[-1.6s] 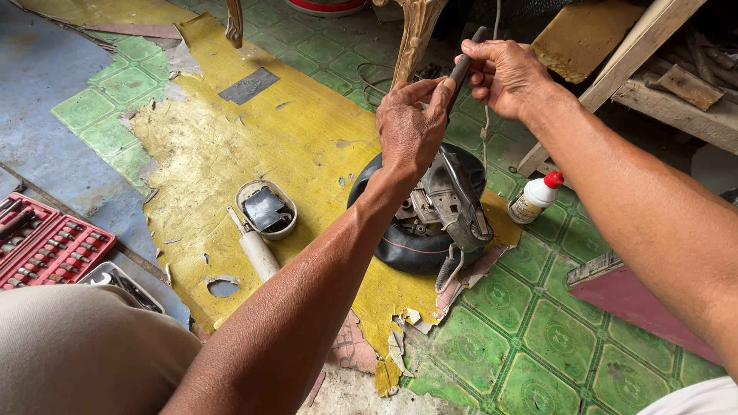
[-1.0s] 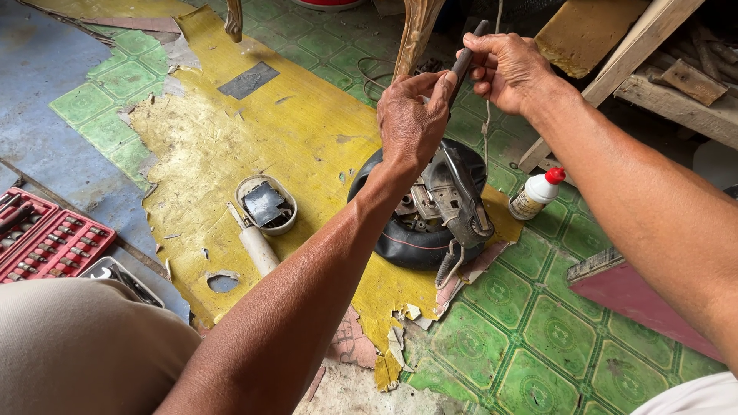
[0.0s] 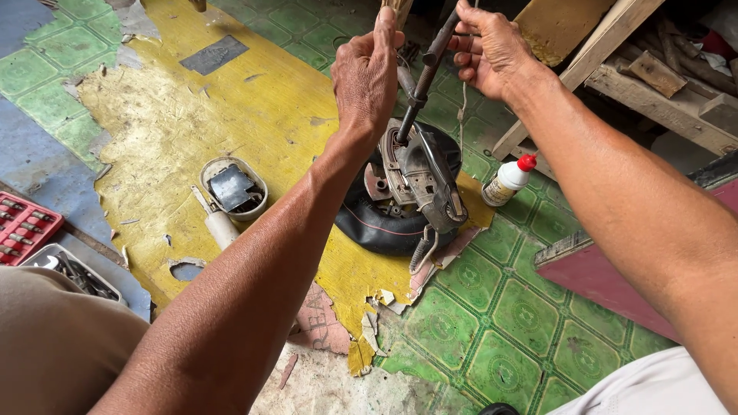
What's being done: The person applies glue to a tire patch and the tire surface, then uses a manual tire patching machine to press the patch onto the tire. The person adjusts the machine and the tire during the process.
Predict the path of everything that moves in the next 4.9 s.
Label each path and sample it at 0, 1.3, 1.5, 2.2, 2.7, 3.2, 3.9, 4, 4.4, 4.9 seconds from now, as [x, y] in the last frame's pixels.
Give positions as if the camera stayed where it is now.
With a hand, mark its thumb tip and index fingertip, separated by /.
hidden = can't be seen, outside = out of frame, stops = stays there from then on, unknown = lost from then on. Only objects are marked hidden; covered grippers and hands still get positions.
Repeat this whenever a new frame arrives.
white squeeze bottle with red cap: [509, 181] [502, 172] [500, 141] [490, 130] [482, 127] [482, 126] [479, 128] [480, 130] [483, 131] [484, 136]
dark metal T-handle wrench: [429, 71] [427, 78] [428, 77] [422, 87] stops
left hand: [386, 16]/[396, 35] [436, 49]/[425, 60] stops
right hand: [462, 5]/[465, 29] [488, 183]/[518, 160] [482, 155]/[514, 129] [496, 154]/[494, 118] [495, 151]/[487, 117] [494, 154]/[487, 123] [492, 156]/[485, 125] [492, 157]/[485, 124] [497, 156]/[490, 124] [495, 166]/[489, 133]

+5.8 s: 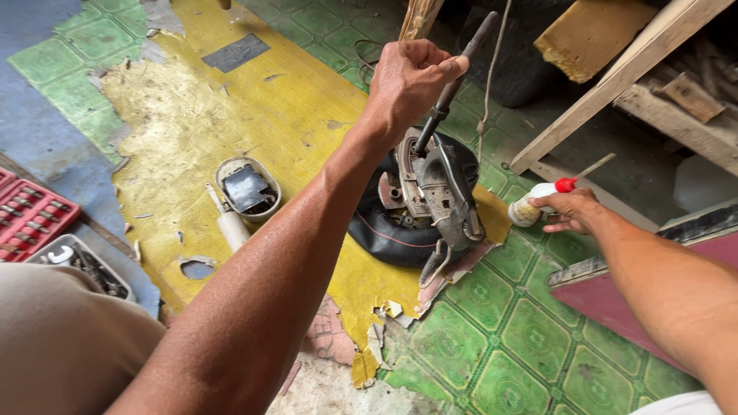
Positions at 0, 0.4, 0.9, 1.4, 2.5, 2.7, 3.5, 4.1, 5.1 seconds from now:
dark metal T-handle wrench: [446, 98] [450, 95] [456, 81] [454, 85] [456, 81] stops
left hand: [464, 61]/[449, 76] [462, 62]/[449, 72] [465, 63]/[459, 59] stops
right hand: [524, 203]/[540, 193] [493, 162]/[495, 181] [466, 21]/[481, 55] [462, 42]/[472, 60] [458, 41]/[467, 59] stops

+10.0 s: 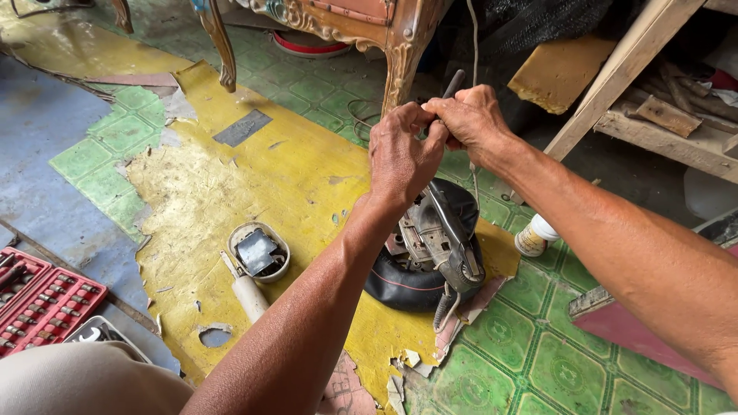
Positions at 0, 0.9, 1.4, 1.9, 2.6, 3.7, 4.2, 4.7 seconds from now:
dark metal T-handle wrench: [431, 129] [430, 147] [428, 149] [430, 146] [432, 138] [445, 129] stops
left hand: [441, 125]/[431, 122] [434, 122]/[428, 117] [436, 123]/[428, 118] [436, 123]/[429, 116] [434, 85]/[421, 102] [457, 75]/[439, 81] [450, 128]/[444, 134] [446, 122]/[430, 127]
right hand: [430, 103]/[437, 118] [429, 101]/[433, 118] [431, 104]/[436, 119] [429, 104]/[434, 119] [446, 86]/[430, 98] [454, 127]/[423, 117] [423, 122]/[395, 131] [416, 135]/[399, 158]

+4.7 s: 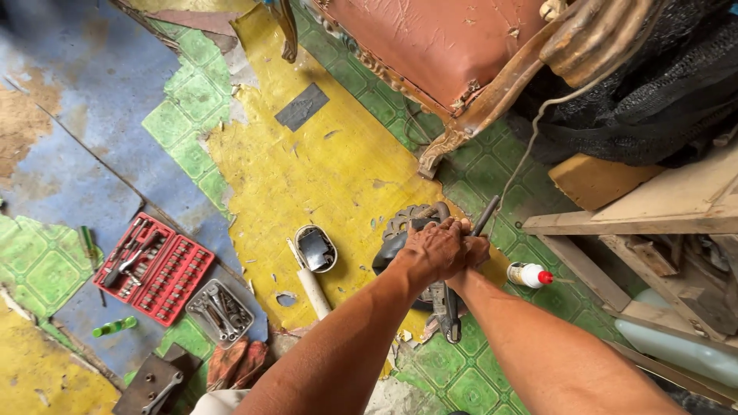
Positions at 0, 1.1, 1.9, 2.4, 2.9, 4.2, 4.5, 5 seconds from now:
dark metal T-handle wrench: [475, 228] [464, 231] [468, 216] [469, 216] [473, 212] [451, 237] [454, 236] [458, 235]
small black tire with metal press assembly: [429, 282] [432, 271] [450, 275] [453, 266] [453, 269] [453, 268] stops
left hand: [469, 249]/[459, 229] [396, 255]/[391, 255] [471, 213]/[461, 204] [473, 213]/[466, 188] [475, 221]/[477, 214] [455, 225]/[473, 217] [451, 233]/[466, 231] [454, 233]/[466, 224]
right hand: [450, 215]/[431, 228] [460, 216]/[451, 240] [436, 224]/[427, 244] [432, 225]/[425, 244] [431, 233]/[424, 250] [441, 238]/[436, 253] stops

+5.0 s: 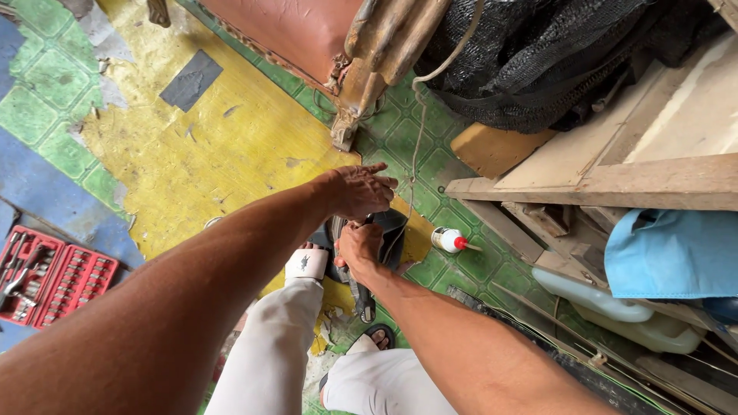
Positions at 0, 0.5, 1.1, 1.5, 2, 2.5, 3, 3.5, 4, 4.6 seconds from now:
dark metal T-handle wrench: [362, 219] [355, 212] hidden hidden hidden [351, 227] [366, 223] [365, 224] [355, 242] [360, 229]
small black tire with metal press assembly: [364, 244] [351, 240] [344, 237] [349, 236] [354, 241] [344, 227] stops
left hand: [355, 218]/[367, 208] [344, 217]/[354, 202] [366, 207]/[378, 203] [358, 214]/[365, 210] [364, 210]/[364, 213] [339, 231]/[334, 227] [334, 242]/[334, 247] [355, 260]/[351, 265] [372, 264]/[361, 269] [348, 226]/[348, 226]
right hand: [348, 222]/[346, 235] [340, 221]/[340, 232] [345, 215]/[347, 227] [343, 220]/[345, 232] [351, 245]/[360, 244] [355, 236]/[352, 223] [385, 217]/[403, 181] [352, 223]/[361, 232] [357, 232]/[359, 212] [360, 229]/[351, 211]

